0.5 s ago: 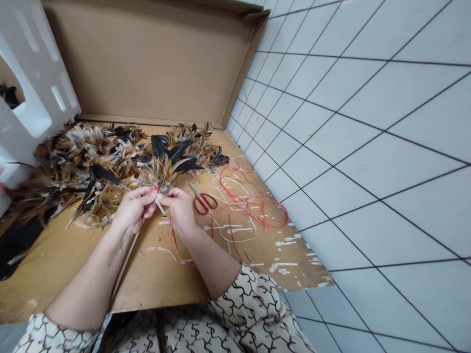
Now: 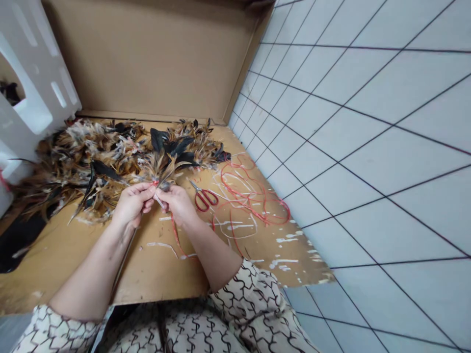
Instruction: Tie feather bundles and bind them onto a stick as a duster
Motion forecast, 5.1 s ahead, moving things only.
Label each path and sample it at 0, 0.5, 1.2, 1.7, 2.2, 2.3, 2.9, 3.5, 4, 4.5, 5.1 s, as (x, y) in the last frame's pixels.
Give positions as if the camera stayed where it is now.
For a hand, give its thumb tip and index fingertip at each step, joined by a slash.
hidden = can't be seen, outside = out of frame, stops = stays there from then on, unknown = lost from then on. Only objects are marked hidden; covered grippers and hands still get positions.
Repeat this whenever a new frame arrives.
feather duster on a thin stick: (155, 184) (151, 184) (163, 203) (168, 212) (162, 220) (158, 219) (151, 192) (148, 191) (149, 193) (150, 195) (137, 191)
long red string: (241, 196) (243, 198) (250, 201) (252, 203) (259, 205) (259, 206) (269, 213) (257, 208) (250, 205) (251, 209) (238, 202)
left hand: (163, 188)/(158, 188) (158, 184)/(151, 187) (162, 208)/(165, 205) (159, 220)/(164, 206) (161, 226)/(164, 222) (162, 224)/(160, 220) (157, 195)/(149, 199) (152, 195)/(145, 194) (154, 195)/(147, 200) (156, 197)/(150, 202) (144, 191)/(139, 196)
right hand: (153, 189)/(154, 193) (161, 193)/(157, 198) (168, 198)/(163, 201) (163, 199)/(161, 205) (185, 187)/(184, 191) (193, 185)/(191, 190) (161, 214)/(152, 206) (157, 199)/(155, 203) (156, 201)/(150, 206) (154, 200)/(150, 208) (158, 194)/(154, 198)

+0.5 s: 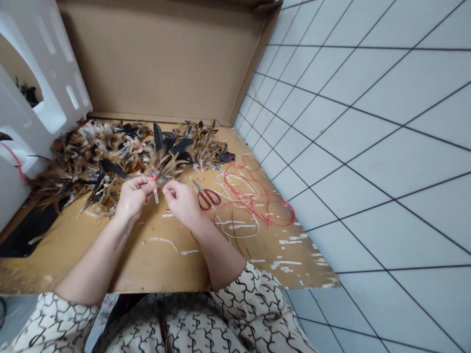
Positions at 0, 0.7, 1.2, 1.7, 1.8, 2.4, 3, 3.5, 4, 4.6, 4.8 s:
feather duster on a thin stick: (155, 180) (167, 200) (171, 208) (165, 216) (161, 213) (155, 188) (153, 187) (154, 189) (154, 191) (142, 188) (143, 188)
long red string: (245, 197) (252, 200) (253, 202) (260, 203) (260, 205) (265, 208) (255, 204) (247, 201) (246, 202) (235, 197) (236, 192)
left hand: (162, 181)/(156, 183) (166, 205)/(169, 202) (162, 216)/(168, 203) (163, 220)/(167, 217) (165, 218)/(163, 215) (160, 190)/(153, 194) (156, 191)/(149, 190) (158, 192)/(152, 196) (160, 193)/(155, 198) (149, 187)/(144, 192) (146, 188)/(140, 190)
right hand: (165, 190)/(161, 195) (171, 195)/(167, 198) (166, 196)/(164, 202) (188, 185)/(187, 189) (196, 183)/(194, 188) (164, 209)/(156, 201) (161, 195)/(159, 199) (160, 197)/(154, 202) (158, 196)/(154, 204) (162, 191)/(158, 195) (192, 170)/(188, 172)

